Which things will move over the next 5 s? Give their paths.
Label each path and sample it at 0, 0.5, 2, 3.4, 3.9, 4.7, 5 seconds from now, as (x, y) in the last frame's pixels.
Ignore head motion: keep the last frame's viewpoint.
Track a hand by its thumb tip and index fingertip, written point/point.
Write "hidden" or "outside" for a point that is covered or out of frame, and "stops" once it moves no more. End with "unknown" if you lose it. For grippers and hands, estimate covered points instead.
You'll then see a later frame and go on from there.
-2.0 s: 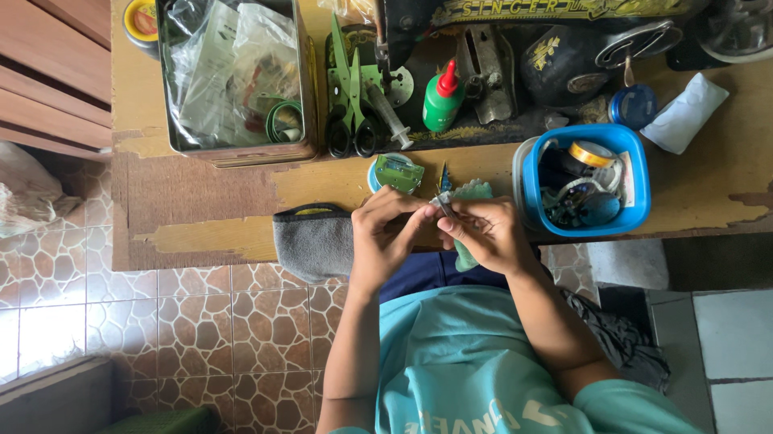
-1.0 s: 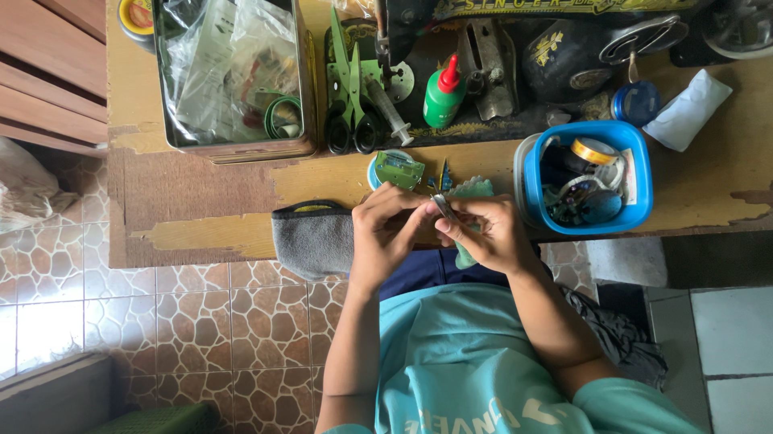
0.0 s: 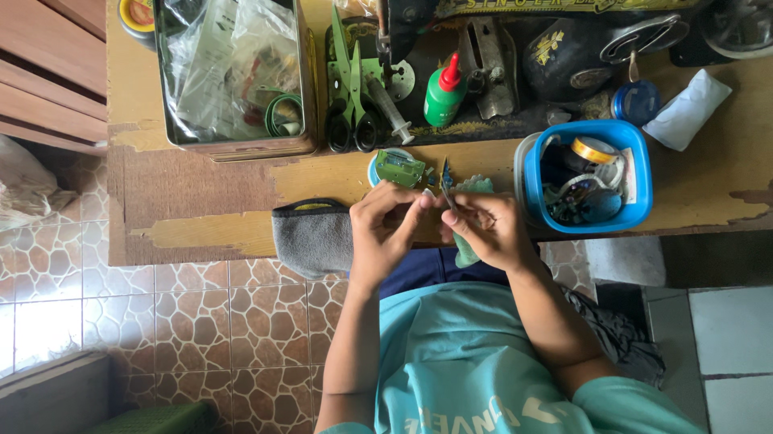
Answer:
metal thread snips: (451, 203) (445, 208) (423, 180) (324, 176) stops
left hand: (424, 200)/(421, 198) (428, 205)/(424, 197) (349, 194)/(340, 191) (323, 201)/(314, 202) (324, 202)/(316, 200) (357, 209)/(348, 204) (405, 225)/(395, 221)
right hand: (446, 215)/(439, 207) (442, 220)/(434, 207) (419, 189)/(423, 168) (324, 182)/(322, 173) (324, 186)/(315, 170) (436, 194)/(439, 169) (443, 191)/(446, 165)

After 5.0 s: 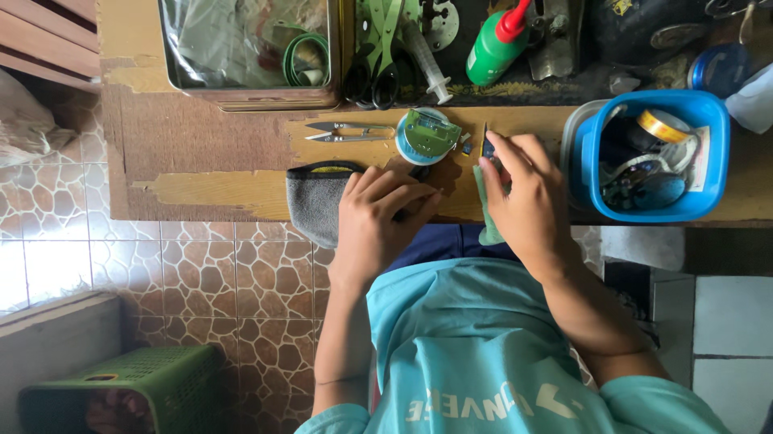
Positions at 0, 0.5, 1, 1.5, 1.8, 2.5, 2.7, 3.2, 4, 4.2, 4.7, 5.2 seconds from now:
blue and yellow pointed sliver: (487, 143) (487, 143) (484, 143) (466, 166) (445, 198) (441, 187) stops
tiny dark blue scrap: (466, 149) (466, 149) (466, 149) (466, 149) (466, 149) (466, 149) (465, 148) hidden hidden hidden hidden (430, 182)
left hand: (436, 198)/(426, 193) (440, 201)/(432, 195) (439, 197)/(431, 191) (438, 196)/(428, 189) (437, 202)/(426, 191) (438, 200)/(429, 191) (440, 201)/(429, 190) (438, 191)/(437, 162) (449, 189)/(425, 138) (449, 189)/(424, 137) (418, 181)/(414, 156) (385, 169)/(382, 164)
right hand: (481, 163)/(489, 134) (479, 160)/(485, 133) (482, 152)/(486, 137) (477, 167)/(480, 159) (453, 193)/(453, 185) (468, 164)/(467, 144) (467, 159)/(466, 131) (464, 156)/(467, 146) (467, 162)/(466, 149) (464, 165)/(465, 156) (460, 182)/(464, 172) (449, 163)/(456, 141)

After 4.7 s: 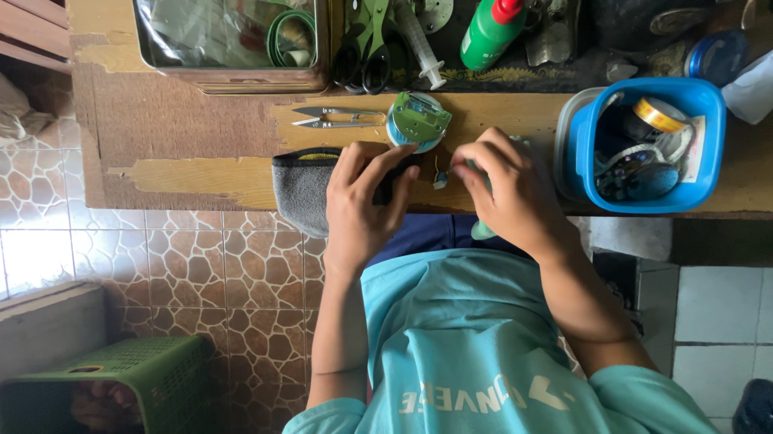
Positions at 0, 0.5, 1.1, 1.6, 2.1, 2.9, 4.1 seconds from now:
left hand: (413, 171)/(409, 144) (379, 158)/(376, 152) (384, 160)/(379, 155) (369, 156)/(359, 141) (369, 161)/(371, 130) (380, 150)/(373, 138) (370, 160)/(377, 134)
right hand: (457, 171)/(461, 161) (446, 151)/(453, 129) (451, 141)/(452, 130) (443, 150)/(449, 130) (453, 148)/(450, 139) stops

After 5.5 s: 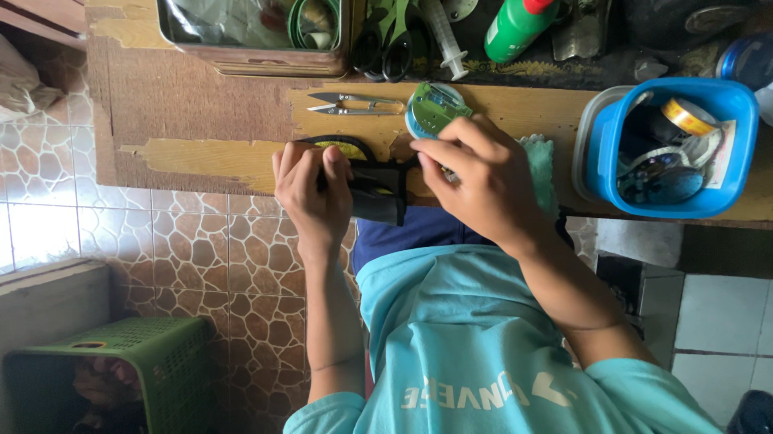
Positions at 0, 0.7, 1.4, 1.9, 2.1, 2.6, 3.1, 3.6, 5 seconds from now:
left hand: (334, 144)/(339, 170) (324, 149)/(334, 170) (383, 152)/(372, 140) (412, 154)/(402, 132) (412, 154)/(403, 130) (413, 152)/(398, 126) (411, 149)/(396, 123) (412, 149)/(398, 125) (406, 147)/(397, 139)
right hand: (423, 157)/(418, 145) (399, 156)/(394, 132) (473, 151)/(476, 131) (460, 139)/(469, 104) (459, 139)/(467, 100) (457, 137)/(464, 101) (457, 134)/(461, 104) (468, 129)/(471, 117) (456, 176)/(458, 163)

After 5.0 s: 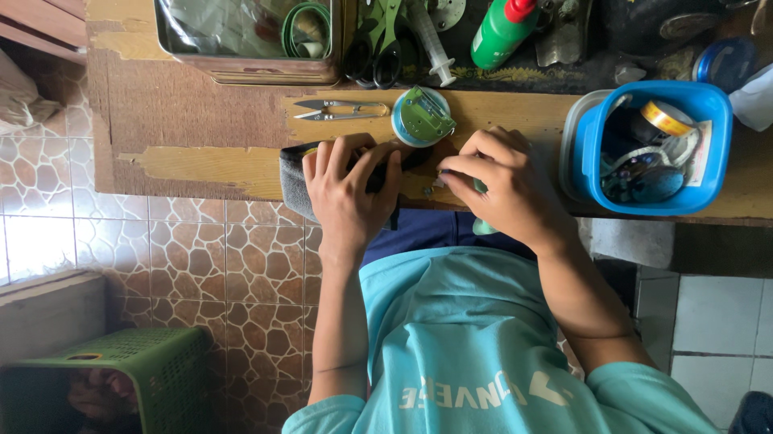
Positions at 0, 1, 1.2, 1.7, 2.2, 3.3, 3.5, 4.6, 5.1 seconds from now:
small yellow tape roll: (667, 118) (667, 118) (667, 118) (667, 118) (667, 118) (508, 186) (464, 165) (471, 145) (465, 155)
left hand: (395, 152)/(387, 146) (404, 163)/(400, 141) (448, 191)/(440, 158) (586, 225)/(599, 171) (638, 225)/(660, 201) (513, 196)/(504, 164) (467, 174)/(465, 140) (457, 188)/(455, 123) (463, 189)/(457, 127)
right hand: (445, 179)/(446, 167) (478, 180)/(479, 156) (492, 184)/(496, 147) (594, 230)/(626, 184) (712, 162)/(752, 135) (551, 214)/(573, 193) (506, 184)/(505, 162) (498, 166)/(503, 139) (498, 173)/(497, 153)

